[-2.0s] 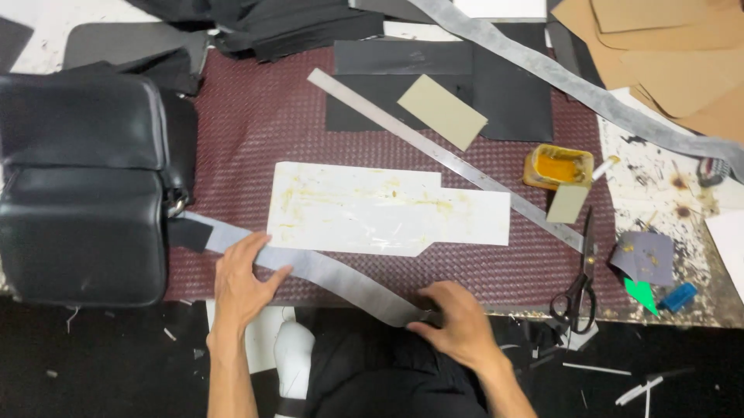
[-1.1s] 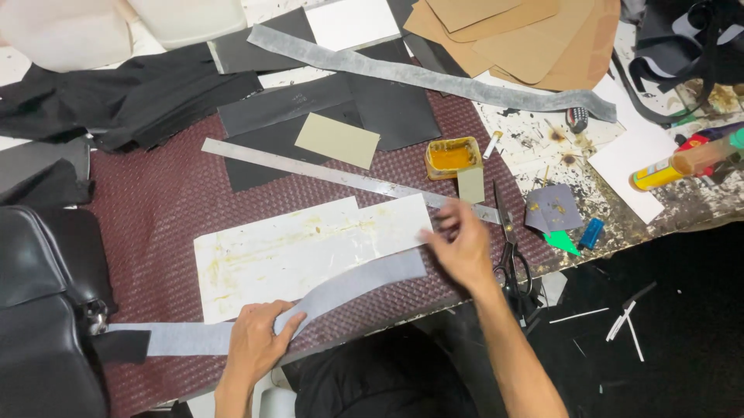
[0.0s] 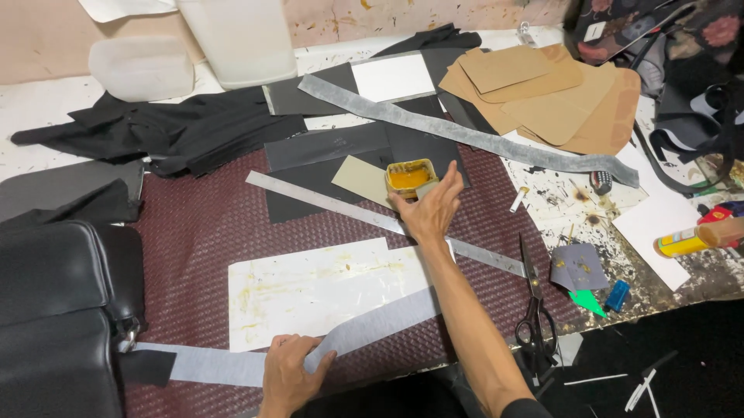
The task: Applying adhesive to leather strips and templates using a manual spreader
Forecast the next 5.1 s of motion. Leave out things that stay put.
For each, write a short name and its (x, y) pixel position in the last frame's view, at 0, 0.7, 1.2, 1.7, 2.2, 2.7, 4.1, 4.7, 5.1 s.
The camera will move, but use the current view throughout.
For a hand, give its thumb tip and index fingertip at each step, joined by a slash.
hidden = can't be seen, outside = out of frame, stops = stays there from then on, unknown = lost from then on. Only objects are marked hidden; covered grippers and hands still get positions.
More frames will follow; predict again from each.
glue-stained grey leather scrap: (578, 266) (578, 266) (578, 266) (585, 263) (414, 330) (399, 305) (343, 320) (390, 345) (422, 346)
left hand: (333, 350)/(321, 346) (333, 352)/(322, 347) (331, 354)/(322, 348) (323, 350)/(311, 334) (396, 332)/(415, 328) (389, 325)/(407, 327) (329, 319)/(358, 342) (384, 343)/(398, 345) (429, 355)/(429, 348)
right hand: (390, 193)/(457, 163) (513, 270)/(511, 238) (520, 281)/(560, 261) (595, 286)/(645, 270) (443, 357)/(479, 315) (382, 376)/(397, 329) (466, 402)/(454, 315) (440, 353)/(477, 370) (467, 336)/(447, 336)

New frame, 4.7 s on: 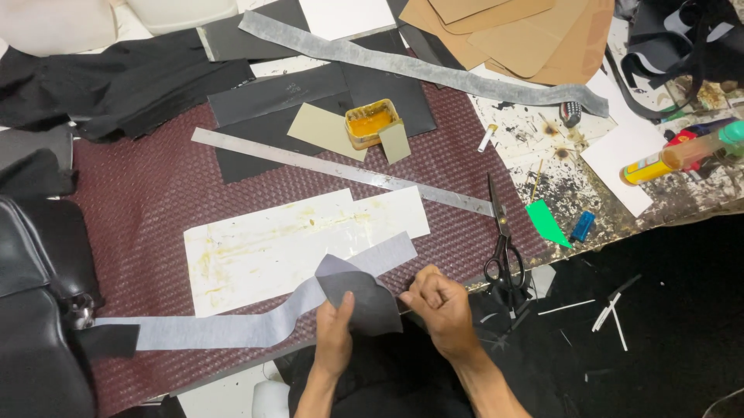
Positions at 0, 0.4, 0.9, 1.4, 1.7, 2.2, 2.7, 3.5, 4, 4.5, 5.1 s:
glue-stained grey leather scrap: (358, 295) (390, 293) (530, 206) (523, 206) stops
left hand: (348, 293)/(364, 294) (395, 299)/(395, 293) (353, 301)/(366, 305) (360, 292)/(374, 289) (359, 290)/(373, 288) (356, 289)/(373, 288) (378, 276)/(365, 248) (379, 278)/(367, 249) (382, 278)/(366, 249) (384, 303)/(375, 273) (300, 316)/(274, 293)
right hand: (404, 297)/(440, 309) (431, 278)/(413, 280) (496, 197)/(494, 178) (441, 186)/(416, 167) (438, 188)/(441, 178) (425, 179)/(426, 153) (426, 193)/(443, 154) (422, 189)/(436, 147) (437, 197)/(432, 158) (433, 245)/(430, 246) (399, 255)/(415, 252)

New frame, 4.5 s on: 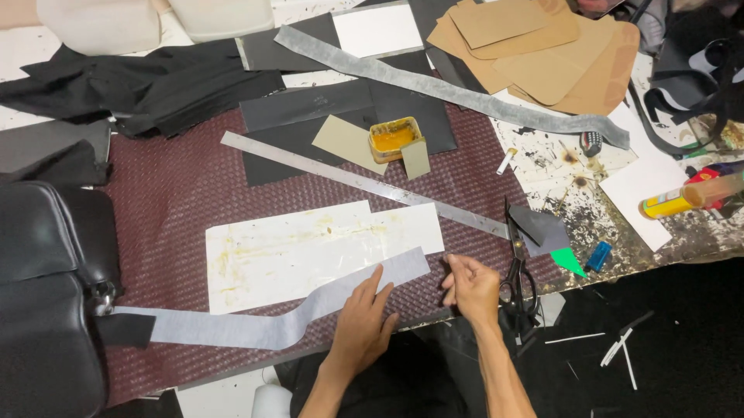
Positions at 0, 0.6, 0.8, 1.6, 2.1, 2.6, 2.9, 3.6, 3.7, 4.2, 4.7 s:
long grey-backed leather strip: (246, 331) (241, 331) (243, 332) (328, 275) (378, 269) (418, 228) (422, 226) stops
small beige spreader card: (415, 159) (415, 159) (415, 159) (415, 159) (415, 159) (415, 159) (415, 159) (415, 159) (415, 159) (418, 157) (432, 148)
left hand: (397, 314)/(390, 284) (314, 320)/(290, 295) (305, 317)/(295, 312) (194, 326)/(190, 319) (171, 322)/(174, 322) (249, 254)/(250, 246) (225, 265)/(216, 255) (194, 265)/(185, 262) (192, 265)/(187, 263) (182, 270)/(197, 285) (190, 265)/(204, 286)
right hand: (449, 260)/(446, 262) (414, 268)/(430, 266) (419, 267)/(427, 271) (508, 224)/(511, 226) (593, 211)/(600, 211) (644, 203)/(659, 186) (489, 252)/(483, 244) (432, 265)/(438, 263) (439, 262)/(442, 271) (413, 179)/(440, 160) (434, 157)/(441, 154)

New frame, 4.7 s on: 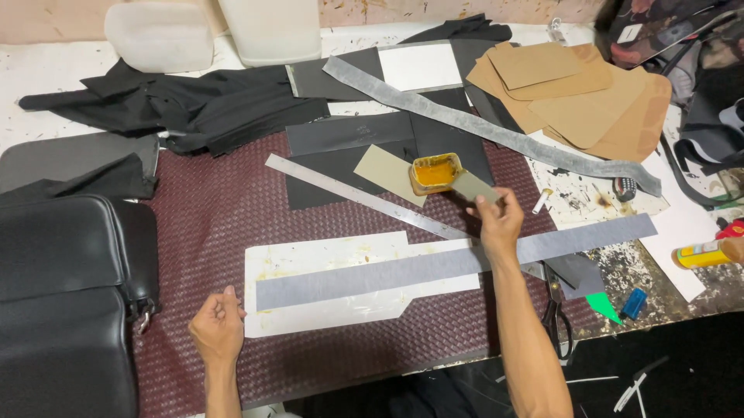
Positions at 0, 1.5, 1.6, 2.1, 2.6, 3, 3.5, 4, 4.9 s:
small beige spreader card: (473, 187) (461, 161) (465, 168) (504, 199) (361, 266) (277, 286) (266, 297) stops
left hand: (229, 289)/(239, 311) (231, 287)/(240, 308) (231, 287)/(240, 307) (237, 289)/(241, 292) (250, 302)/(206, 279) (257, 300)/(206, 278) (257, 302)/(206, 277) (253, 303)/(204, 277) (250, 304)/(203, 278)
right hand: (477, 197)/(484, 195) (467, 154)/(476, 153) (473, 161)/(479, 166) (497, 184)/(482, 183) (369, 274)/(374, 260) (278, 305)/(275, 279) (279, 293)/(268, 292) (275, 290)/(269, 294) (275, 287)/(269, 290)

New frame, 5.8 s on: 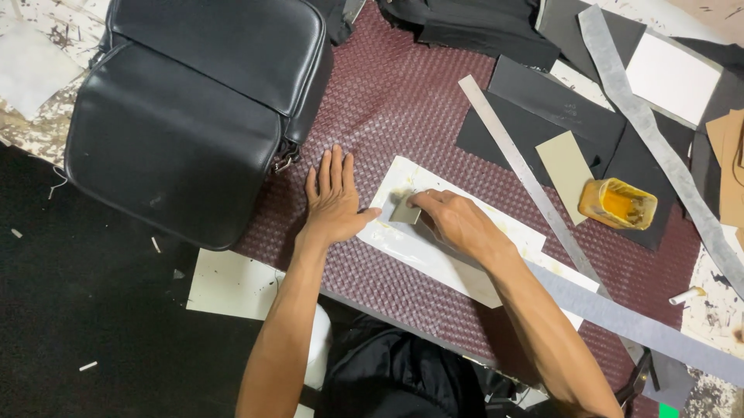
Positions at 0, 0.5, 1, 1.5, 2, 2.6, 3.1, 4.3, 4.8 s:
small beige spreader card: (406, 210) (418, 220) (435, 225) (431, 223) (456, 214) (447, 208) (430, 202) (456, 209) (633, 193)
right hand: (429, 210)/(416, 208) (442, 221)/(428, 218) (455, 228)/(443, 224) (451, 225)/(440, 222) (476, 230)/(467, 219) (457, 214)/(457, 207) (438, 205)/(440, 200) (462, 211)/(466, 216) (640, 197)/(654, 200)

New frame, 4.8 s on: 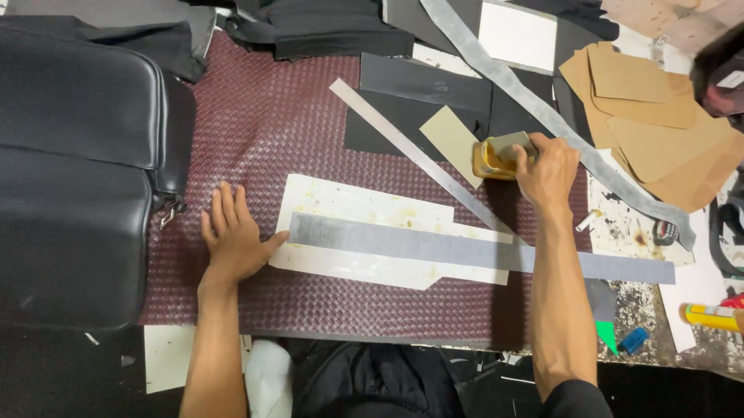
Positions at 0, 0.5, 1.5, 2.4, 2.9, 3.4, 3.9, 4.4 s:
small beige spreader card: (509, 146) (507, 151) (396, 236) (366, 236) (354, 233) (382, 238) (371, 236) (395, 239)
right hand: (515, 148)/(526, 147) (514, 154)/(523, 154) (399, 234)/(405, 238) (368, 239)/(376, 246) (356, 237)/(367, 243) (385, 242)/(396, 246) (371, 241)/(383, 246) (399, 243)/(409, 246)

